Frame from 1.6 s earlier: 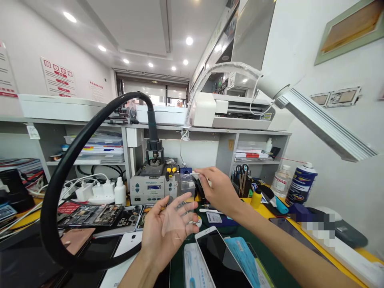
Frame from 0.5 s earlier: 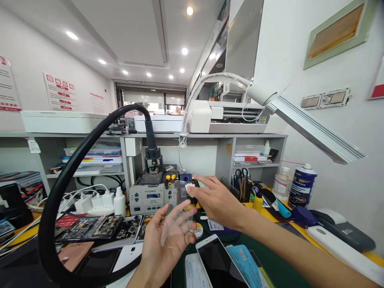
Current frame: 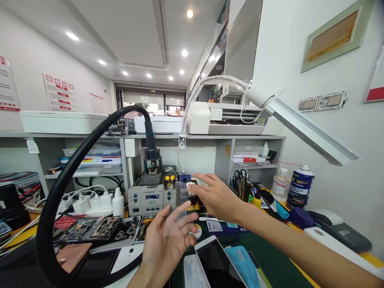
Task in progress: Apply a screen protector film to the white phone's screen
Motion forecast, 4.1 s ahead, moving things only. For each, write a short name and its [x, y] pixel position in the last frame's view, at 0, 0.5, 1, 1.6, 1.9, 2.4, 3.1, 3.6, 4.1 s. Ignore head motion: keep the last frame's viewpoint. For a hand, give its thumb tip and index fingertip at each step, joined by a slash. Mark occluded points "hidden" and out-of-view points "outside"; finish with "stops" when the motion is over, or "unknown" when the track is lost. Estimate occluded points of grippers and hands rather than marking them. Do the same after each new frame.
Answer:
small white cleaning wipe: [191, 187] [189, 195] [185, 217] [187, 188] [178, 209] [177, 201] [176, 209] [181, 188] [184, 184]
right hand: [202, 198]/[188, 196] [203, 207]/[188, 204] [200, 219]/[185, 217] [198, 199]/[184, 196] [188, 222]/[175, 218] [187, 215]/[176, 211] [185, 225]/[173, 218] [188, 201]/[177, 196] [192, 192]/[181, 189]

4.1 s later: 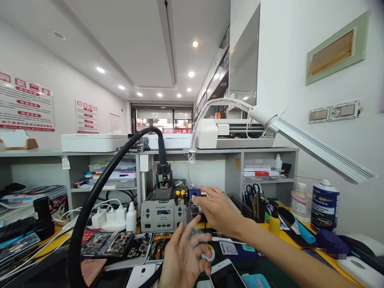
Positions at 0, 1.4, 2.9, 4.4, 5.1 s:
clear screen protector: [190, 232] [180, 232] [167, 229] [175, 226] [185, 232]
small white cleaning wipe: [195, 199] [182, 220] [181, 237] [186, 251] [204, 218]
left hand: [186, 220]/[201, 217] [175, 217]/[192, 212] [160, 211]/[171, 201] [168, 213]/[181, 204] [177, 215]/[190, 209]
right hand: [203, 208]/[192, 205] [192, 230]/[180, 230] [192, 256]/[176, 249] [199, 271]/[186, 264] [214, 218]/[201, 213]

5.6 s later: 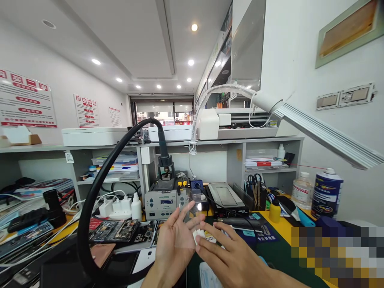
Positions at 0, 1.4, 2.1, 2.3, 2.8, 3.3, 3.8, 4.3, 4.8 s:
clear screen protector: [187, 220] [194, 225] stops
small white cleaning wipe: [199, 236] [202, 240] [207, 199] [198, 226] [202, 194] [191, 236] [201, 201] [199, 211] [204, 202]
left hand: [180, 207]/[193, 201] [189, 209]/[199, 205] [190, 209]/[203, 207] [190, 211]/[201, 205] [193, 211]/[206, 210] [190, 212]/[201, 207] [194, 211]/[205, 211] [193, 211]/[205, 210] [193, 211]/[204, 207]
right hand: [209, 260]/[197, 249] [212, 259]/[200, 255] [219, 209]/[205, 207] [210, 240]/[197, 239] [210, 205]/[199, 204] [201, 248]/[192, 249] [205, 218]/[199, 213] [209, 211]/[199, 210] [213, 214]/[201, 213]

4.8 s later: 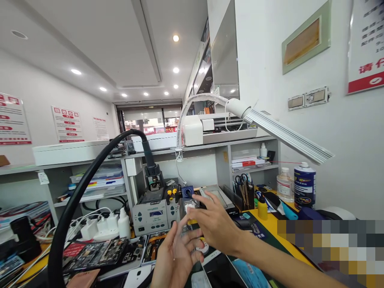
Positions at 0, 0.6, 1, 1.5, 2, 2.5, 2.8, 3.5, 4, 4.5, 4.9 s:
clear screen protector: [183, 232] [183, 236] [186, 233] [186, 232] [192, 230] [199, 222] [196, 225] [196, 234] [194, 233] [198, 231] [196, 230]
small white cleaning wipe: [190, 210] [191, 221] [200, 202] [197, 208] [213, 234] [216, 222] [216, 220] [207, 234] [206, 233] [202, 224] [197, 221]
left hand: [180, 220]/[193, 214] [181, 221]/[191, 216] [181, 220]/[192, 216] [182, 220]/[193, 215] [195, 233]/[187, 213] [197, 241]/[189, 216] [196, 242]/[191, 218] [199, 249]/[200, 218] [196, 249]/[199, 218] [199, 254]/[208, 224] [198, 255]/[208, 225]
right hand: [200, 221]/[188, 221] [202, 233]/[190, 234] [209, 211]/[196, 210] [207, 220]/[194, 218] [221, 225]/[211, 221] [218, 212]/[214, 211] [217, 209]/[212, 209] [206, 227]/[205, 221] [205, 224]/[204, 219] [204, 215]/[201, 215] [197, 210]/[196, 210]

